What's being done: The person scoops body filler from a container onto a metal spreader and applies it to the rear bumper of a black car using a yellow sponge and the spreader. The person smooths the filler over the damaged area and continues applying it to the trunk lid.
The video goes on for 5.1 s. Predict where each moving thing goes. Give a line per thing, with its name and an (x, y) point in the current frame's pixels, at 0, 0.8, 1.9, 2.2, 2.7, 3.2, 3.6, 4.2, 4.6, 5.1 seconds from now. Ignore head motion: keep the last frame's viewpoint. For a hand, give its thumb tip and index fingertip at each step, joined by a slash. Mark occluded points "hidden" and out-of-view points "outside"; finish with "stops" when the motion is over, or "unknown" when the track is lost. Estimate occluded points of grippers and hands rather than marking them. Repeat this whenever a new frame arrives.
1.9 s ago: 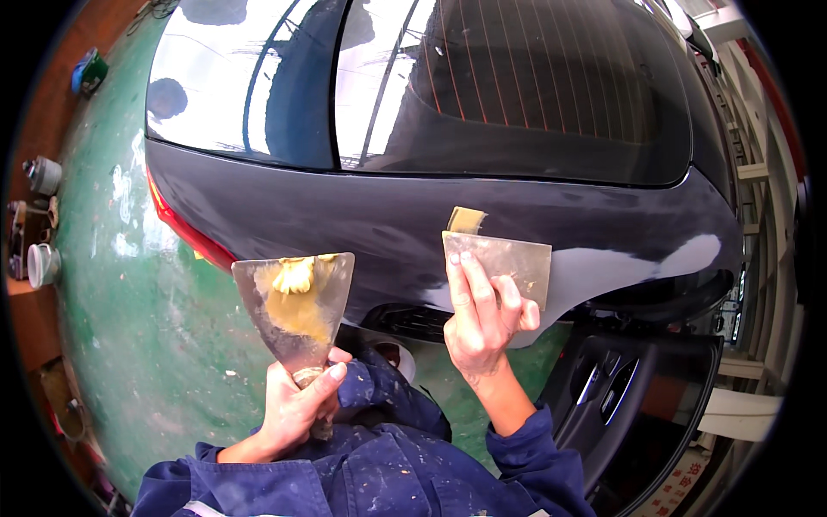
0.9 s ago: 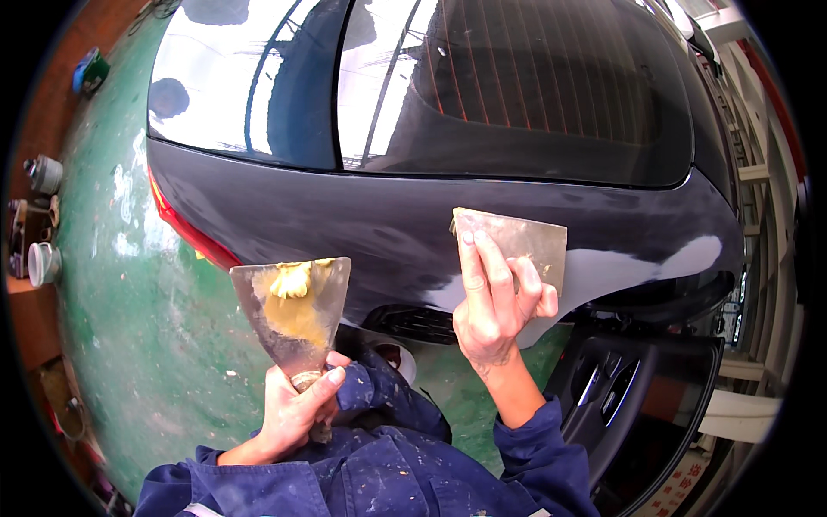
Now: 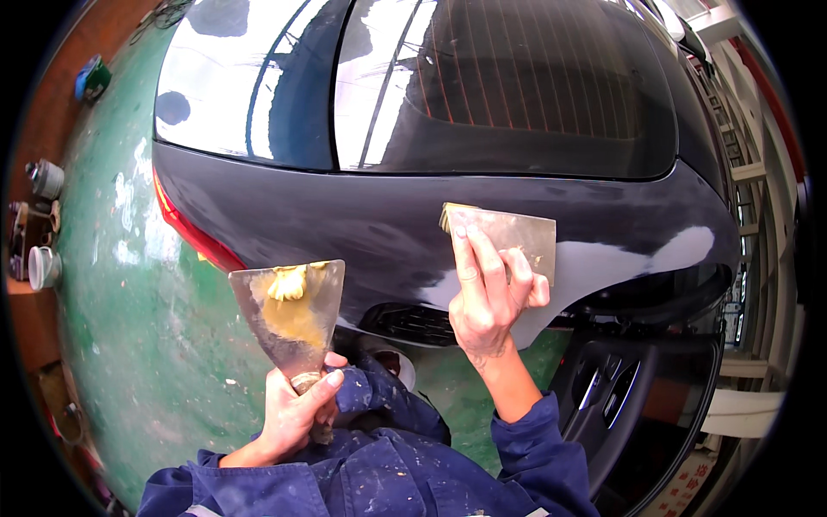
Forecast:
wide putty knife with yellow filler: (293, 317) (296, 315) (306, 412) (308, 410) (354, 401) (422, 392) (441, 372) (449, 375) (447, 374) (402, 367)
rectangular metal spreader: (503, 244) (519, 316) (400, 415) (425, 408) (396, 401) (481, 404) (482, 391) (475, 391) (471, 385) (520, 344)
left hand: (337, 378)/(339, 364) (347, 377)/(345, 357) (329, 441)/(330, 439) (325, 435)/(325, 433) (374, 427)/(370, 417) (435, 417)/(436, 409) (447, 400)/(449, 391) (452, 400)/(453, 400) (449, 403)/(452, 397) (415, 390)/(417, 383)
right hand: (473, 272)/(464, 238) (490, 339)/(488, 320) (413, 424)/(412, 414) (436, 406)/(427, 404) (402, 401)/(396, 396) (485, 409)/(485, 402) (472, 405)/(475, 403) (459, 408)/(458, 404) (449, 403)/(451, 396) (512, 346)/(513, 345)

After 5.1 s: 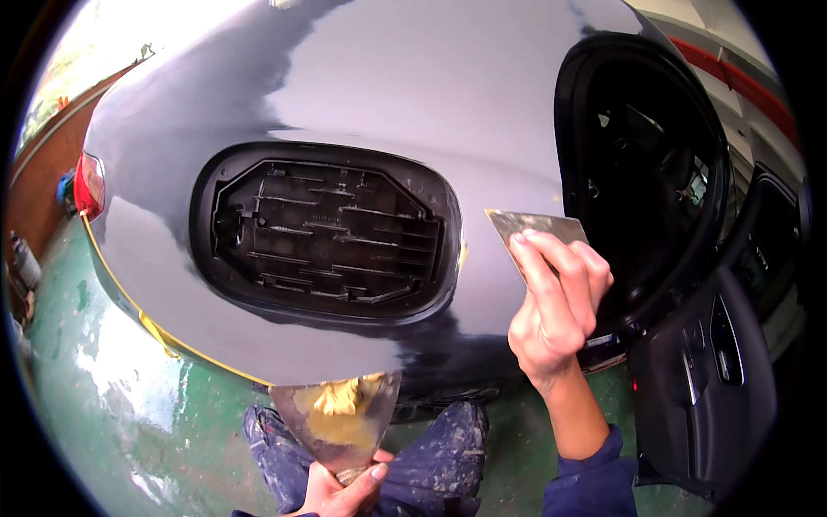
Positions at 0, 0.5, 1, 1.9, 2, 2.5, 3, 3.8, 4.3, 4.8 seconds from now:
wide putty knife with yellow filler: (340, 425) (338, 432) (333, 431) (331, 430) (332, 430) (330, 431) (328, 433) stops
rectangular metal spreader: (538, 242) (514, 202) (512, 205) (509, 206) (508, 212) (508, 247) (510, 277) (501, 338) (511, 192) (507, 190)
left hand: (383, 472)/(387, 460) (376, 481)/(378, 473) (371, 482)/(377, 475) (367, 477)/(371, 470) (367, 476)/(371, 469) (366, 482)/(370, 475) (364, 480)/(369, 472) (365, 486)/(368, 476) stops
right hand: (528, 267)/(524, 246) (511, 227)/(498, 202) (506, 233)/(498, 205) (513, 228)/(503, 203) (511, 236)/(501, 212) (509, 279)/(497, 248) (497, 309)/(490, 282) (490, 359)/(478, 341) (509, 221)/(499, 191) (507, 214)/(498, 188)

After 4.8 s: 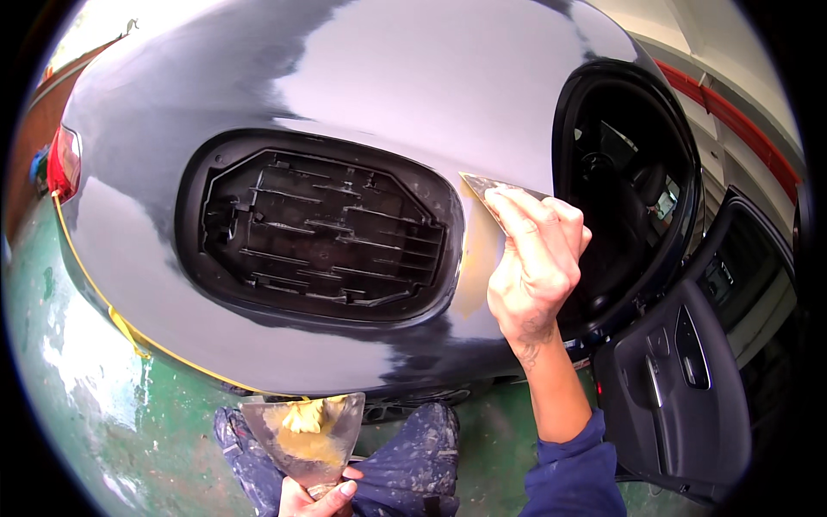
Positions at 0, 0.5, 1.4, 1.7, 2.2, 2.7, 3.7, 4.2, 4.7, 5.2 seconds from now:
wide putty knife with yellow filler: (308, 441) (309, 442) (308, 446) (311, 452) (305, 451) (304, 450) (372, 446) (321, 457) stops
rectangular metal spreader: (507, 202) (504, 257) (528, 286) (536, 297) (517, 318) (492, 368) (510, 258) (515, 196) (504, 273) (508, 327)
left hand: (352, 498)/(355, 486) (352, 497)/(356, 485) (353, 498)/(352, 485) (352, 505)/(352, 490) (349, 504)/(348, 490) (349, 503)/(345, 489) (372, 481)/(401, 483) (329, 502)/(362, 512) (325, 502)/(355, 513) (333, 504)/(358, 512)
right hand: (504, 224)/(499, 199) (497, 288)/(491, 263) (564, 312)/(559, 290) (560, 277)/(568, 266) (535, 310)/(552, 294) (509, 367)/(530, 362) (474, 446)/(462, 426) (523, 225)/(514, 197) (487, 314)/(482, 282) (492, 371)/(494, 342)

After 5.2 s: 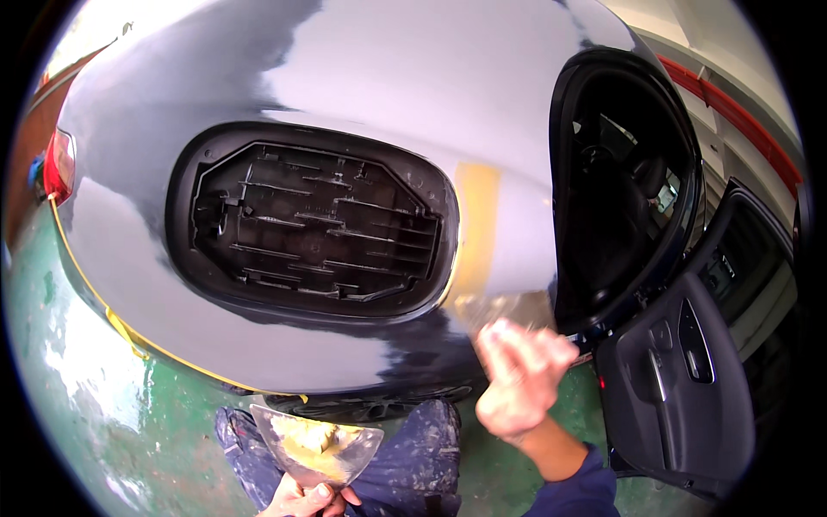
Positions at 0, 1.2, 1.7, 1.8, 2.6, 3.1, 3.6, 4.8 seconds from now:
wide putty knife with yellow filler: (318, 450) (315, 445) (388, 404) (388, 405) (284, 408) (277, 422) (279, 421) (289, 427)
rectangular metal spreader: (505, 318) (469, 367) (483, 416) (481, 417) (513, 239) (495, 203) (491, 226) (503, 201)
left hand: (331, 502)/(358, 509) (360, 506)/(365, 489) (422, 468)/(432, 449) (424, 469)/(434, 450) (350, 473)/(352, 452) (334, 482)/(334, 466) (333, 479)/(334, 466) (339, 487)/(341, 474)
right hand: (490, 363)/(491, 333) (462, 406)/(450, 384) (459, 464)/(457, 448) (455, 462)/(453, 450) (511, 281)/(506, 255) (497, 232)/(488, 200) (481, 264)/(476, 235) (509, 233)/(495, 204)

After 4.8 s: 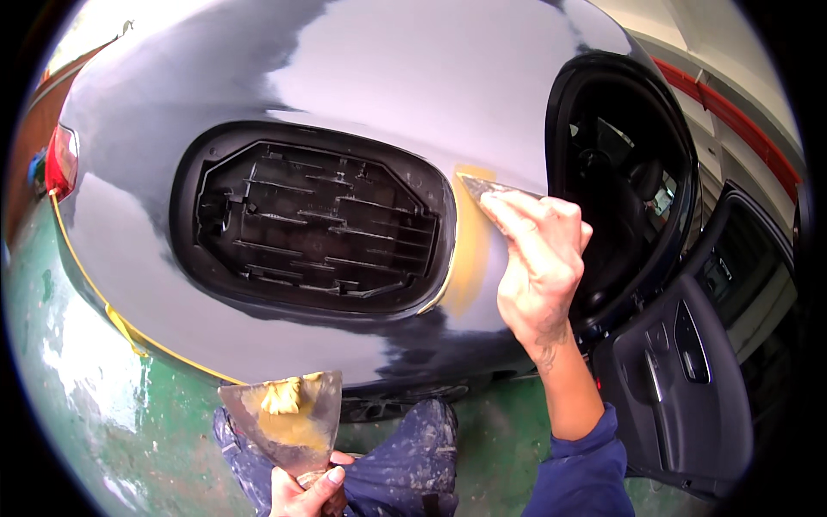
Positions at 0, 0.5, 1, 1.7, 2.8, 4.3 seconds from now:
wide putty knife with yellow filler: (289, 424) (291, 426) (363, 449) (309, 456) (286, 447) (329, 451)
rectangular metal spreader: (501, 202) (473, 319) (496, 390) (512, 299) (416, 402) (496, 367)
left hand: (338, 484)/(341, 472) (341, 486)/(344, 471) (348, 491)/(389, 502) (300, 498)/(361, 509) (283, 480)/(343, 504) (321, 489)/(370, 511)
right hand: (507, 233)/(494, 205) (456, 354)/(442, 325) (523, 423)/(522, 390) (526, 270)/(541, 265) (441, 381)/(449, 380) (517, 345)/(527, 336)

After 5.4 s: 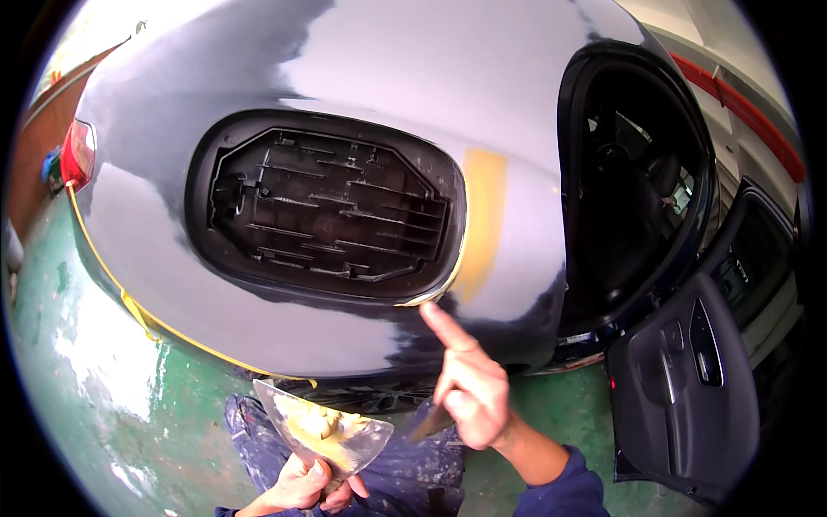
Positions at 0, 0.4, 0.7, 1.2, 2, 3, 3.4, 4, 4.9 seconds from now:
wide putty knife with yellow filler: (323, 433) (375, 442) (346, 419) (347, 425) (383, 395) (427, 468) (361, 410) (328, 414) (333, 413)
rectangular metal spreader: (432, 420) (439, 423) (476, 401) (525, 361) (505, 398) (462, 421) (559, 361) (505, 186) (525, 175)
left hand: (316, 469)/(363, 495) (364, 469)/(403, 489) (370, 465)/(397, 477) (375, 480)/(384, 491) (411, 456)/(422, 446) (403, 514)/(418, 515) (393, 480)/(400, 481) (357, 478)/(362, 488) (354, 473)/(360, 488)
right hand: (451, 394)/(452, 393) (458, 438)/(447, 430) (500, 411)/(492, 394) (541, 385)/(546, 365) (508, 439)/(505, 425) (479, 403)/(473, 409) (548, 385)/(554, 362) (518, 219)/(498, 188) (534, 212)/(518, 177)

